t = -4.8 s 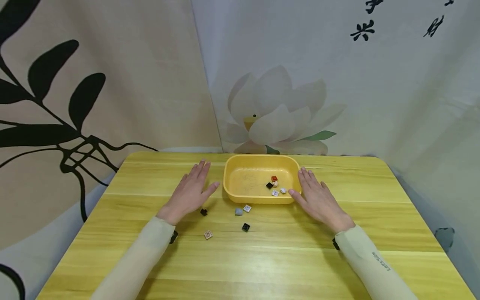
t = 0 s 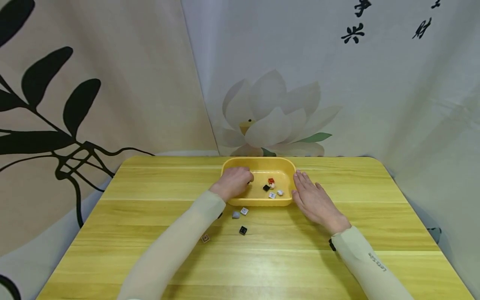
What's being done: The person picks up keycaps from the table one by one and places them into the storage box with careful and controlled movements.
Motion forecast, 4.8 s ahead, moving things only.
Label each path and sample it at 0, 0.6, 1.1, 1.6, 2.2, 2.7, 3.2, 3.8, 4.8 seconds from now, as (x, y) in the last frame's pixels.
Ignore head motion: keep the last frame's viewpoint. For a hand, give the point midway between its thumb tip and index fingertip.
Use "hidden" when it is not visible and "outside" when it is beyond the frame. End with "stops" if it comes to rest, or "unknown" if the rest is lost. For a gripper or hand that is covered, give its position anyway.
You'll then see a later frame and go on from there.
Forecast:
left hand: (245, 182) (241, 176) (227, 174) (218, 191) (215, 221) (211, 236) (207, 241) (202, 236) (227, 211)

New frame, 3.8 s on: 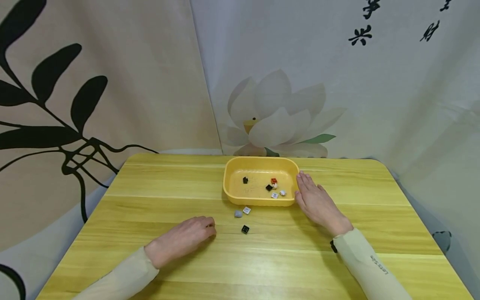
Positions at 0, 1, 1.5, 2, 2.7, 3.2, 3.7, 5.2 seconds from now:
left hand: (206, 233) (231, 210) (245, 193) (248, 185) (250, 180) (248, 182) (253, 182) (248, 211)

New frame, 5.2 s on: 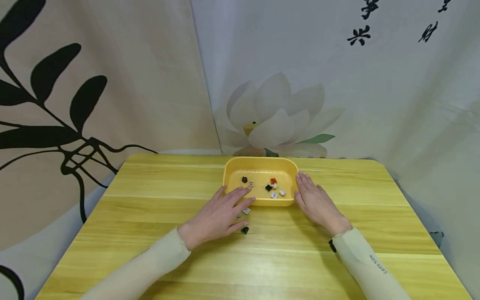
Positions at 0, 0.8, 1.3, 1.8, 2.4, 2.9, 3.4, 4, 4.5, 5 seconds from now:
black keycap: (245, 230) (245, 230) (244, 227) (244, 228) (245, 214) (250, 197) (255, 189) (260, 180) (258, 183) (256, 187)
left hand: (247, 211) (252, 233) (242, 232) (239, 234) (243, 221) (250, 203) (257, 188) (256, 181) (254, 181) (255, 177)

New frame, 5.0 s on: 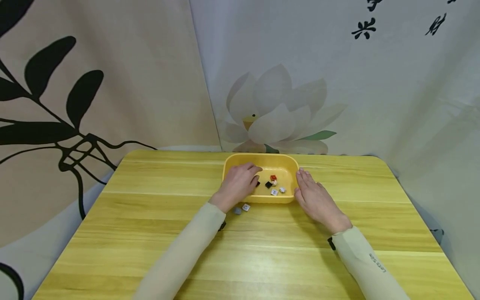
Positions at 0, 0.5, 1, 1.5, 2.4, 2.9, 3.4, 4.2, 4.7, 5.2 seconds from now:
left hand: (255, 174) (238, 176) (234, 200) (237, 217) (234, 222) (232, 219) (231, 213) (242, 193) (247, 184) (247, 181)

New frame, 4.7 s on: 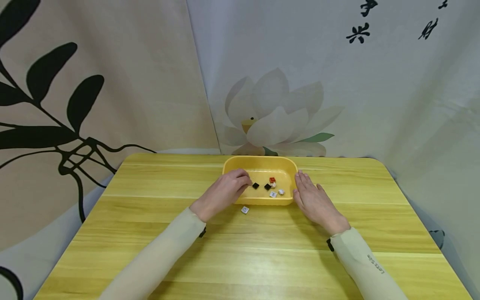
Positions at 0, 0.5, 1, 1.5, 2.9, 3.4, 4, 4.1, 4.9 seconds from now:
left hand: (245, 187) (246, 183) (246, 184) (247, 183) (250, 220) (247, 221) (244, 221) (242, 220) (231, 217)

